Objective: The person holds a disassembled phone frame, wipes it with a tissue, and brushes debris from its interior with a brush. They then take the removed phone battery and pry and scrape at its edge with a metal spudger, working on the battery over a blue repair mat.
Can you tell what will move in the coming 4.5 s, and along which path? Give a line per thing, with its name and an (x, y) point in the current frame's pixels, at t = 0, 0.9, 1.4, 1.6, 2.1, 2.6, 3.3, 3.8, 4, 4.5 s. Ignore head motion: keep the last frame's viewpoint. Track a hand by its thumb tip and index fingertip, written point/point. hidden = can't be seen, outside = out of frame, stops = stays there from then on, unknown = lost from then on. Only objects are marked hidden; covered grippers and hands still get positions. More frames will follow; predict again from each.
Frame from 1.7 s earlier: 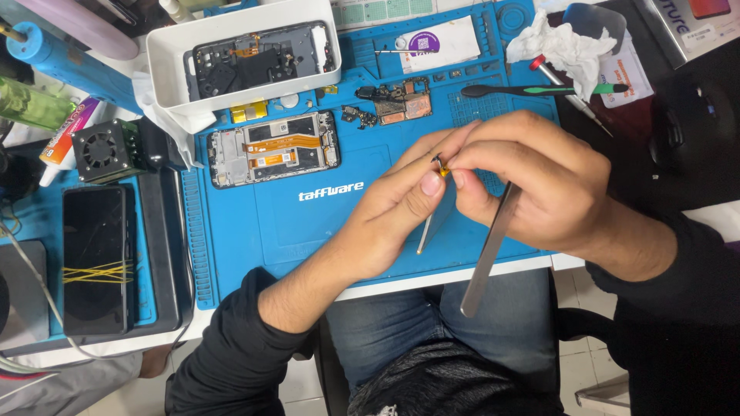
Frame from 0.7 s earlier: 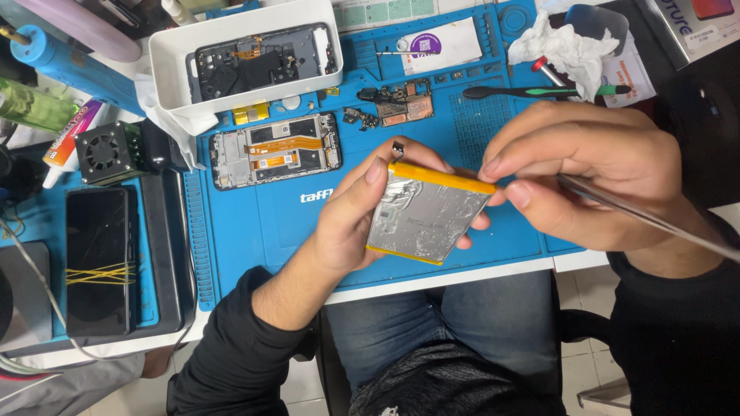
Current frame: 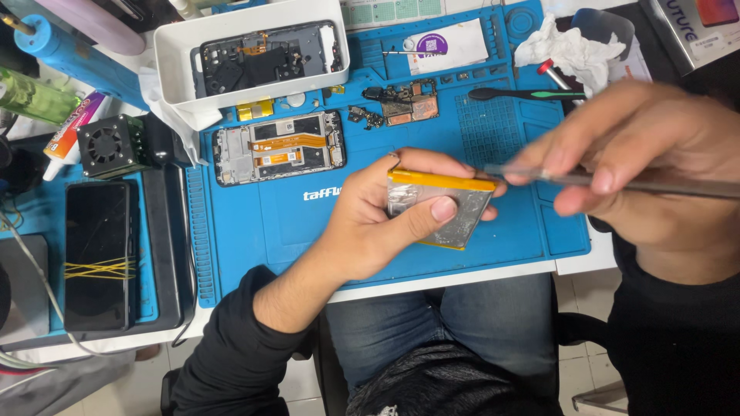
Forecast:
silver phone battery with yellow edges: (439, 209) (427, 203) (434, 197) (451, 201) (443, 199) (440, 205) (434, 221) (433, 207) (428, 200) (436, 186)
long metal tweezers: (624, 184) (618, 209) (643, 184) (609, 226) (509, 256) (479, 255) (473, 251) (470, 236) (470, 227) (499, 215)
left hand: (446, 204)/(459, 180) (437, 203)/(443, 177) (435, 189)/(453, 157) (443, 202)/(462, 139) (452, 217)/(464, 140) (446, 225)/(460, 144) (436, 229)/(458, 140) (438, 214)/(449, 141) (440, 182)/(447, 136) (443, 171)/(447, 146)
right hand: (568, 199)/(594, 179) (559, 207)/(584, 168) (589, 181)/(605, 155) (495, 196)/(506, 147) (452, 198)/(461, 155) (440, 181)/(447, 157) (445, 180)/(446, 168) (448, 167)/(451, 155) (442, 147)/(451, 138) (446, 161)/(458, 142)

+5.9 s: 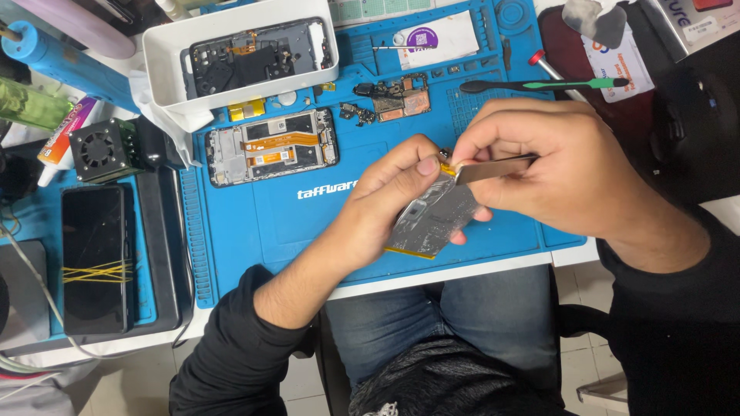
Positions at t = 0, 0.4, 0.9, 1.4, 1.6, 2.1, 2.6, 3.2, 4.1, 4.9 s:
silver phone battery with yellow edges: (435, 210) (434, 210) (417, 196) (445, 208) (453, 220) (462, 228) (460, 234) (446, 199) (428, 176) (456, 197)
long metal tweezers: (499, 168) (502, 171) (475, 223) (620, 127) (607, 160) (595, 189) (597, 207) (618, 172) (629, 178) (613, 143)
left hand: (424, 158)/(443, 179) (420, 155)/(445, 171) (394, 138)/(423, 147) (439, 189)/(428, 181) (451, 194)/(445, 188) (460, 208)/(470, 182) (453, 210)/(466, 185) (425, 163)/(440, 155) (433, 178)/(405, 123) (443, 189)/(460, 156)
right hand: (469, 186)/(464, 163) (468, 189)/(461, 158) (439, 174)/(437, 148) (697, 129)/(586, 118) (532, 186)/(558, 153) (519, 201)/(541, 164) (512, 214)/(533, 186) (539, 173)/(543, 152) (466, 159)/(462, 109) (716, 114)/(596, 110)

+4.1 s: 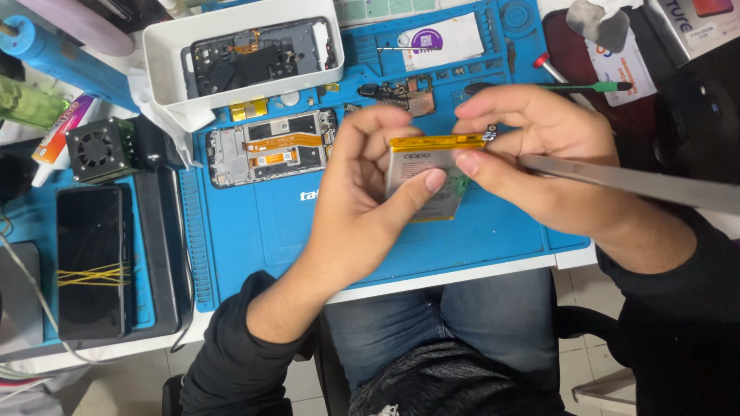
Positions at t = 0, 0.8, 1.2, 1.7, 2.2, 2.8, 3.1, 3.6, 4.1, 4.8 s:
silver phone battery with yellow edges: (430, 178) (459, 199) (469, 220) (461, 218) (456, 209) (446, 204) (435, 210) (433, 207) (423, 211) (430, 201)
long metal tweezers: (630, 181) (617, 146) (608, 151) (603, 179) (599, 181) (603, 133) (607, 128) (605, 133) (574, 122) (621, 114)
left hand: (435, 180)/(407, 124) (446, 191)/(463, 158) (462, 217)/(480, 187) (462, 213)/(479, 181) (455, 204)/(466, 172) (463, 217)/(468, 132) (453, 209)/(451, 175) (450, 193)/(440, 161) (438, 185)/(427, 144) (449, 182)/(459, 119)
right hand: (468, 161)/(465, 111) (721, 119)/(600, 113) (554, 175)/(570, 130) (526, 193)/(557, 152) (503, 182)/(531, 145) (552, 162)/(565, 112) (538, 147)/(590, 93) (554, 157)/(578, 111) (507, 152)/(530, 106) (518, 154)/(550, 123)

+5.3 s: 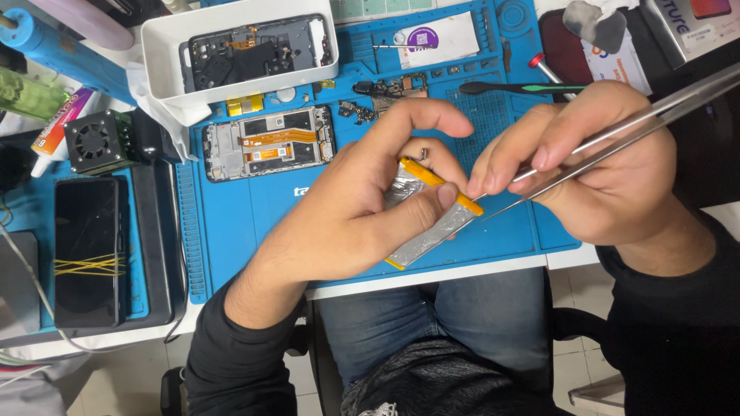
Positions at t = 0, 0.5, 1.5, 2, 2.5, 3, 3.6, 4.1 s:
long metal tweezers: (613, 139) (609, 149) (606, 134) (598, 112) (606, 109) (605, 119) (607, 127) (592, 100)
left hand: (452, 194)/(456, 139) (447, 202)/(458, 145) (447, 208)/(465, 143) (445, 209)/(464, 144) (439, 205)/(461, 141) stops
right hand: (518, 179)/(550, 148) (512, 184)/(534, 160) (508, 180)/(524, 156) (510, 174)/(527, 150) (508, 176)/(523, 152) (501, 179)/(520, 156) (505, 180)/(520, 156) (544, 169)/(548, 141)

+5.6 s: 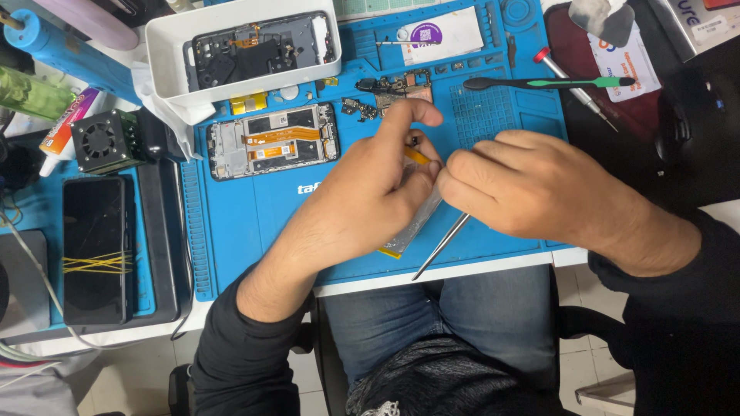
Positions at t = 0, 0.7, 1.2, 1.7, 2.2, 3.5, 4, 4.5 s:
silver phone battery with yellow edges: (409, 203) (410, 184) (419, 192) (431, 145) (426, 140) (431, 182) (412, 150) (410, 140)
long metal tweezers: (457, 229) (547, 202) (565, 149) (568, 102) (582, 108) (528, 59) (495, 78) (534, 69)
strip of yellow tape: hidden hidden (457, 163) (451, 118) (449, 113) (449, 125) (464, 120) (498, 115)
left hand: (425, 174)/(437, 116) (427, 149)/(414, 87) (441, 160)/(424, 98) (467, 155)/(452, 107) (436, 148)/(427, 112) (453, 167)/(452, 117) (416, 142)/(425, 97) (404, 121)/(422, 72)
right hand: (456, 176)/(464, 179) (475, 169)/(483, 111) (472, 183)/(473, 171) (467, 126)/(460, 130) (478, 119)/(474, 123) (476, 132)/(461, 134) (472, 122)/(477, 129) (512, 101)/(508, 83)

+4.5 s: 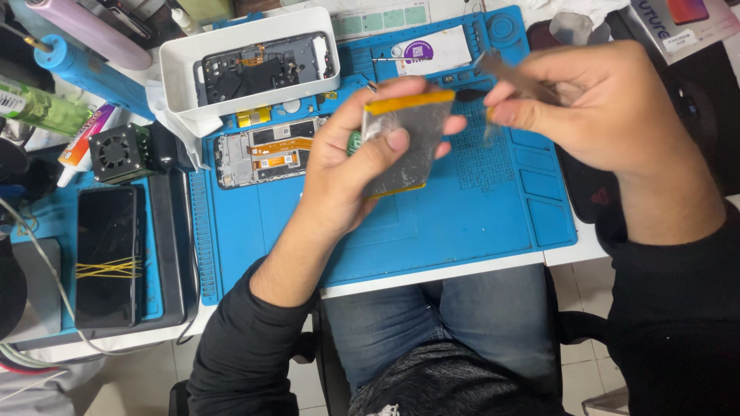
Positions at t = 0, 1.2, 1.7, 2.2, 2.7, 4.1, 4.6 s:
silver phone battery with yellow edges: (404, 146) (412, 194) (414, 210) (414, 210) (414, 210) (414, 201) (436, 195)
long metal tweezers: (520, 81) (487, 93) (446, 167) (525, 90) (545, 116) stops
strip of yellow tape: (489, 125) (461, 110) (422, 213) hidden hidden hidden hidden
left hand: (400, 131)/(415, 86) (416, 176)/(391, 142) (416, 208)/(422, 200) (338, 223)/(332, 209) (280, 198)/(269, 201) (286, 202)/(265, 190) (384, 339)/(395, 329)
right hand: (502, 111)/(497, 94) (471, 124)/(476, 114) (437, 187)/(433, 183) (525, 97)/(524, 74) (484, 164)/(491, 130) (432, 169)/(434, 165) (448, 124)/(452, 125)

